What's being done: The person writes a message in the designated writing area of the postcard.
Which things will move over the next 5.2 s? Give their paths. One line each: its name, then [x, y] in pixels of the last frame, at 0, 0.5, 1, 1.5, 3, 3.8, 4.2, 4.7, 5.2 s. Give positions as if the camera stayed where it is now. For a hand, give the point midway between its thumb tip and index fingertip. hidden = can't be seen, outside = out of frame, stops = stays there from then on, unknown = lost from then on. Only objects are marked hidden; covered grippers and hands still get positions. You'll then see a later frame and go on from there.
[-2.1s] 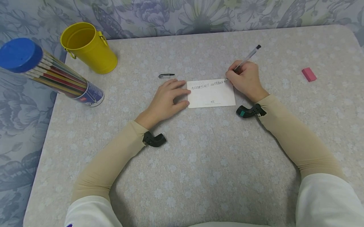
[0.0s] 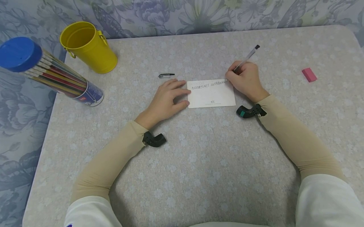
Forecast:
clear pen with black grip: [244, 61] [246, 61] [245, 61] [244, 62] [246, 59] [247, 60] [246, 60] [249, 59] [251, 57]
clear pen cap with black clip: [167, 75] [167, 75] [167, 75] [167, 75] [167, 75] [169, 81] [170, 84] [170, 81] [191, 80]
right hand: [224, 75] [225, 73] [225, 73] [225, 74] [224, 73] [224, 72] [224, 72] [224, 68] [225, 64]

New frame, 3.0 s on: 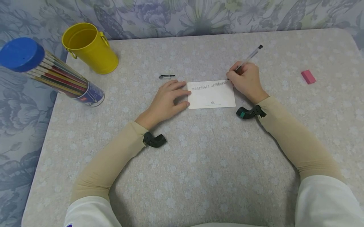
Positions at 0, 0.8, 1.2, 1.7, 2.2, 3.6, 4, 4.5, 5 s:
clear pen with black grip: [246, 61] [246, 62] [246, 62] [249, 61] [251, 58] [235, 72] [234, 74] [232, 74] [232, 70]
clear pen cap with black clip: [167, 76] [169, 82] [171, 85] [171, 82] [191, 81] [203, 79] [202, 80] [203, 82] [207, 81]
right hand: [224, 74] [224, 73] [224, 73] [225, 70] [225, 65] [210, 78] [210, 79] [208, 78] [211, 73]

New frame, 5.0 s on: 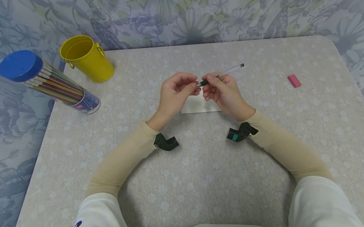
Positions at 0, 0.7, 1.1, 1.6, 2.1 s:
clear pen with black grip: [219, 76] [212, 73] [214, 73] [211, 75] [224, 73]
clear pen cap with black clip: [197, 86] [198, 90] [197, 90] [198, 92] [217, 92]
right hand: [201, 79] [200, 80] [199, 83] [197, 85] [213, 85]

